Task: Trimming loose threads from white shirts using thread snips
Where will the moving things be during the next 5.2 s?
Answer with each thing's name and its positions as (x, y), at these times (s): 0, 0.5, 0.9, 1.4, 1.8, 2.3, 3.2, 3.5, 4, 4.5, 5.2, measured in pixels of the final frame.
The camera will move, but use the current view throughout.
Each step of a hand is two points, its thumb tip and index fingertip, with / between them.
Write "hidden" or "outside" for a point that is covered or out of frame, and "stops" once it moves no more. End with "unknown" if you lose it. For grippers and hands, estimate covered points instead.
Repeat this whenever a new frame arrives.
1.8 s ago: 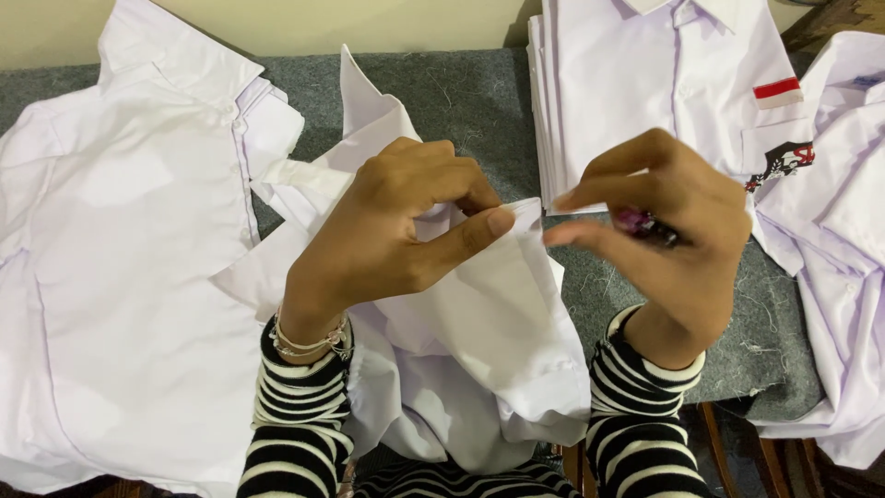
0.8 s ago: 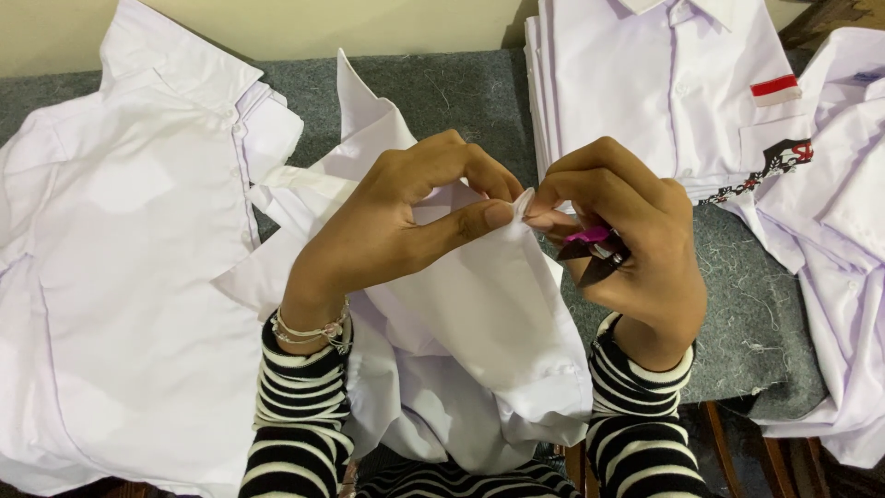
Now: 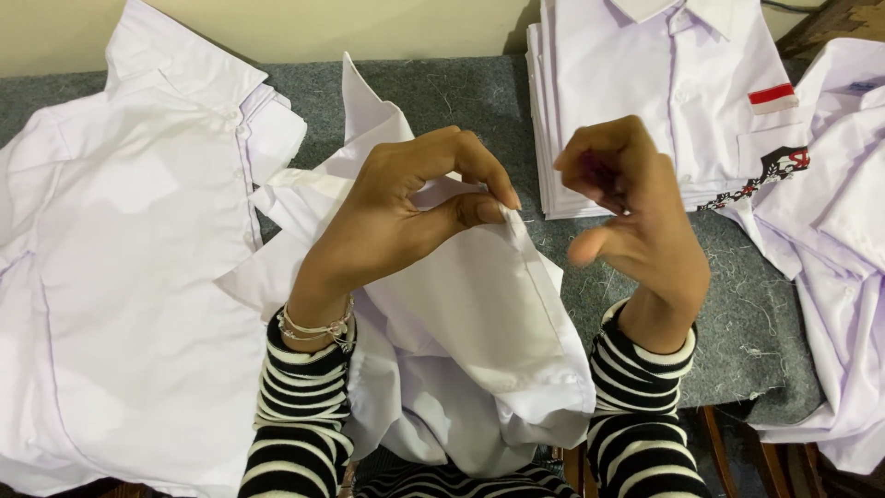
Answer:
white shirt with flag patch: (442, 302) (436, 303) (437, 299) (440, 298) (440, 299) (443, 303) (448, 288) (450, 283) (446, 289) (433, 313) (440, 324)
black and magenta thread snips: (608, 177) (574, 211) (563, 221) (568, 221) (571, 222) (614, 176) (670, 157) (704, 143) (717, 112) (571, 219) (586, 200)
left hand: (506, 203)/(508, 201) (504, 197)/(499, 192) (510, 210)/(507, 196) (514, 211)/(510, 202) (516, 214)/(509, 205) (522, 211)/(520, 199) (461, 168)/(474, 193) (413, 187)/(453, 199) (435, 223)/(439, 194) (490, 238)/(491, 218) (521, 252)/(516, 228)
right hand: (580, 263)/(573, 161) (546, 255)/(555, 179) (535, 258)/(563, 201) (538, 250)/(561, 195) (540, 243)/(576, 210) (598, 235)/(558, 132) (613, 153)/(616, 157) (655, 145)/(645, 157) (667, 106)/(672, 122) (510, 226)/(526, 219) (539, 204)/(552, 230)

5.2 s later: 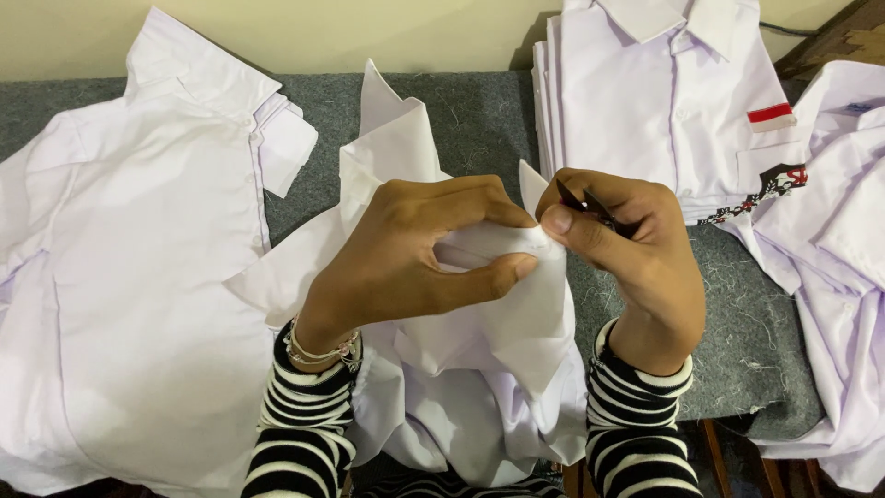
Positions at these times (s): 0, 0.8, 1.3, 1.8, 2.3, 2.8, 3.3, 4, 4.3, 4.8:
black and magenta thread snips: (592, 210) (586, 282) (579, 281) (580, 279) (571, 266) (554, 251) (554, 252) (551, 254) (557, 260) (559, 261)
left hand: (530, 258)/(525, 235) (532, 247)/(529, 236) (529, 249)/(528, 232) (532, 249)/(530, 239) (515, 230)/(521, 222) (518, 212)/(520, 228) (517, 218)/(518, 241) (519, 213)/(521, 242) (517, 212)/(514, 243) (519, 225)/(523, 210)
right hand: (548, 213)/(559, 239) (597, 243)/(552, 295) (587, 240)/(552, 296) (589, 240)/(559, 300) (578, 226)/(549, 283) (569, 222)/(573, 289) (572, 240)/(539, 266) (567, 248)/(541, 267) (567, 241)/(546, 274) (574, 220)/(546, 301)

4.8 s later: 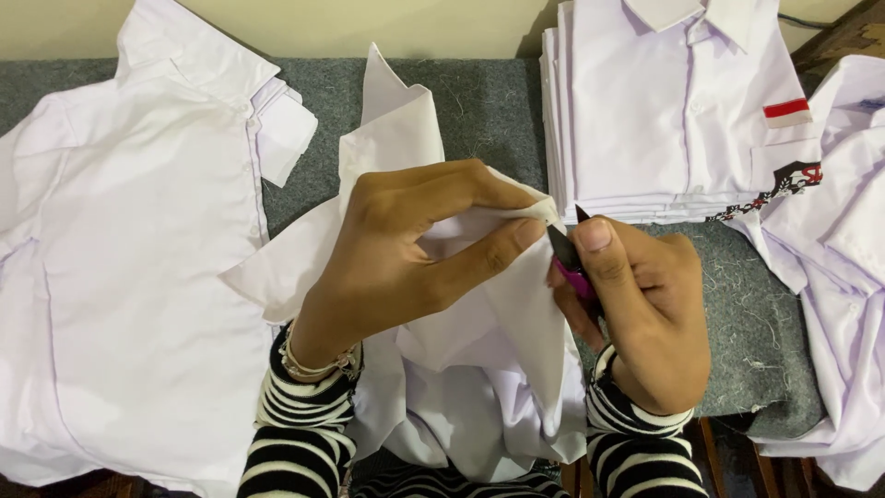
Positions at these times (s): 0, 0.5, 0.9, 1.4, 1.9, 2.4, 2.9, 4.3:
white shirt with flag patch: (456, 318) (447, 321) (467, 346) (465, 363) (444, 380) (437, 358) (431, 357) (424, 353)
black and magenta thread snips: (574, 263) (575, 296) (561, 405) (541, 444) (503, 473) (482, 457) (482, 444) (524, 482)
left hand: (536, 226)/(539, 209) (520, 245)/(522, 227) (568, 374)/(556, 359) (547, 487)/(546, 463) outside/(478, 477) (439, 480)/(447, 464) (439, 479)/(451, 457) (424, 494)/(434, 479)
right hand: (592, 220)/(558, 303) (609, 267)/(514, 275) (592, 384)/(514, 410) (569, 426)/(517, 474) (525, 453)/outside (492, 439)/(486, 483) (490, 429)/(489, 469) (463, 467)/(516, 483)

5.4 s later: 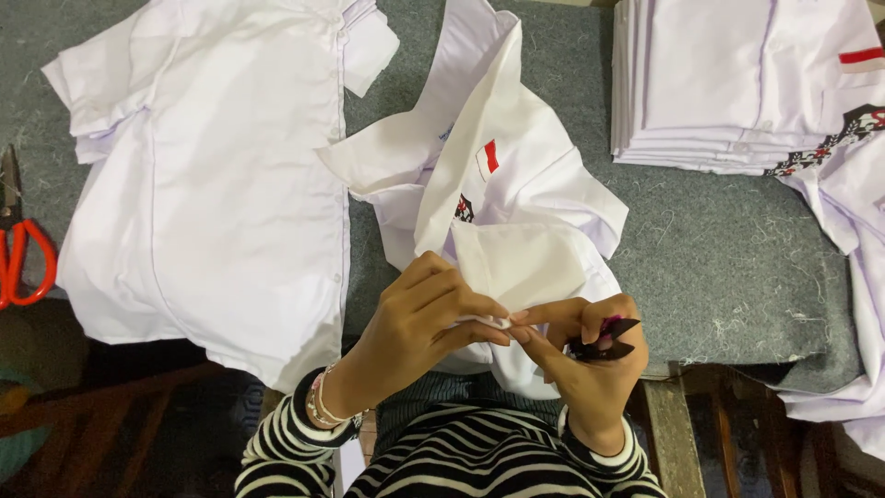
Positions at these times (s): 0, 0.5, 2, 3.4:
black and magenta thread snips: (599, 342) (595, 346) (543, 347) (544, 342)
left hand: (509, 338)/(500, 314) (503, 325)/(498, 314) (498, 332)/(514, 328) (503, 341)/(516, 331)
right hand: (520, 330)/(591, 338) (529, 317)/(582, 336) (532, 368)/(536, 338) (533, 358)/(539, 333)

